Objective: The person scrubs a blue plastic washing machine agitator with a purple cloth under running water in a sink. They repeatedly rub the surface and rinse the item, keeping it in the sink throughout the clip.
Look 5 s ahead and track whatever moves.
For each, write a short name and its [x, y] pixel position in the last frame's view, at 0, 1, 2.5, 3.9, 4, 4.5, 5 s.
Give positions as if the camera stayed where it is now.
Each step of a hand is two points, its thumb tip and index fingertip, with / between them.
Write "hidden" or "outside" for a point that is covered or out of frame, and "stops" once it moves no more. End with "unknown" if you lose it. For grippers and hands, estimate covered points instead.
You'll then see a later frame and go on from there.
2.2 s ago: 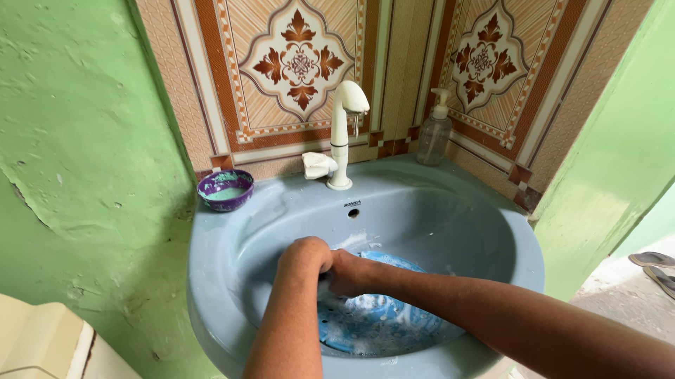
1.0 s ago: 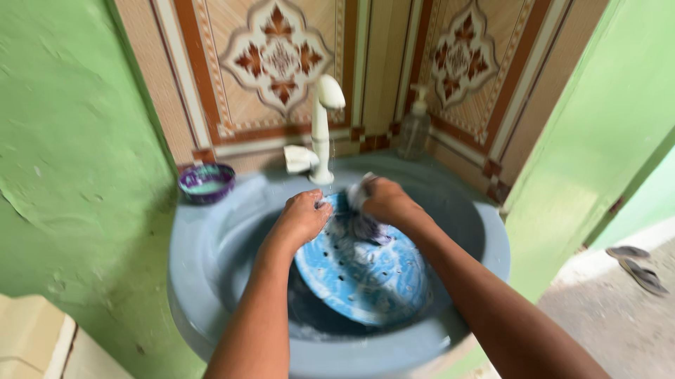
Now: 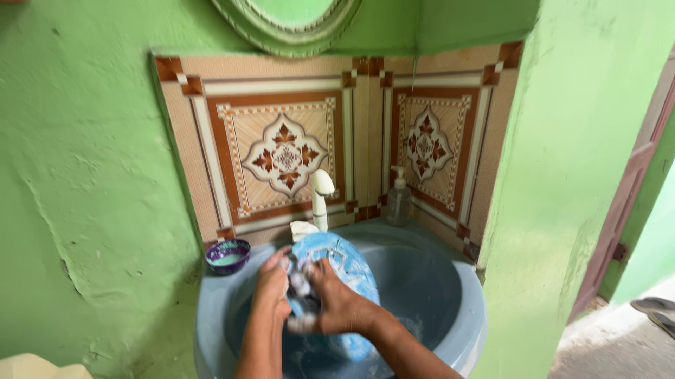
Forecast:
blue plastic washing machine agitator: [337, 290] [341, 300] [327, 307] [333, 308] [331, 307] [329, 309] [328, 311]
soapy purple cloth: [302, 290] [393, 233] [305, 296] [315, 284] [319, 278] [321, 283] [332, 281]
left hand: [290, 257]/[296, 245] [317, 273]/[305, 264] [303, 273]/[312, 262] [313, 296]/[324, 260] stops
right hand: [299, 320]/[297, 268] [370, 241]/[389, 232] [315, 305]/[299, 298] [328, 282]/[319, 268] [328, 274]/[324, 257] [331, 278]/[321, 266] [331, 268]/[322, 256]

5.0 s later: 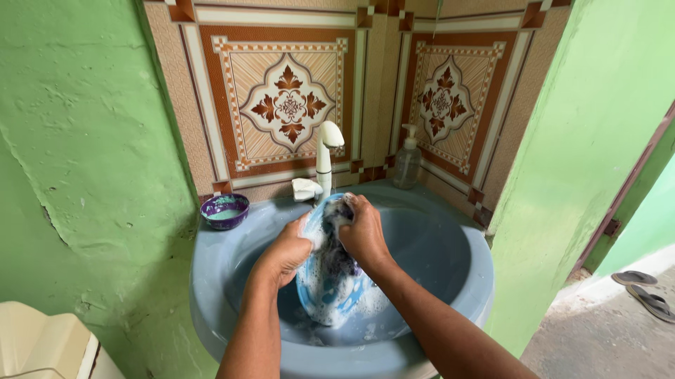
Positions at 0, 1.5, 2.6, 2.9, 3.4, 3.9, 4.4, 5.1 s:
soapy purple cloth: [337, 234] [329, 250] [329, 238] [324, 244] [328, 240] [350, 239] [358, 234] [352, 237]
left hand: [315, 247]/[326, 211] [313, 251]/[317, 212] [317, 254]/[328, 213] [321, 251]/[333, 223] [315, 255]/[329, 220] [317, 258]/[324, 215] [326, 255]/[330, 225] [318, 257]/[322, 220]
right hand: [337, 221]/[328, 208] [335, 236]/[322, 224] [333, 223]/[328, 208] [330, 237]/[316, 220] [330, 232]/[321, 216] [352, 213]/[345, 200] [369, 212]/[362, 197] [343, 213]/[339, 202]

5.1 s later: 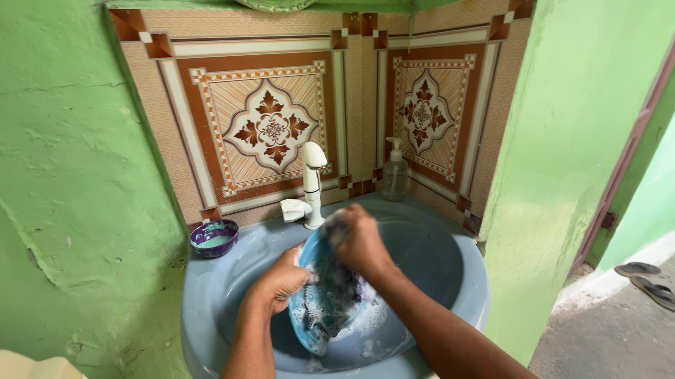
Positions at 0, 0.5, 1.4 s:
soapy purple cloth: [343, 258] [317, 267] [351, 259]
right hand: [332, 234]/[327, 224] [329, 250]/[320, 233] [349, 232]/[346, 213]

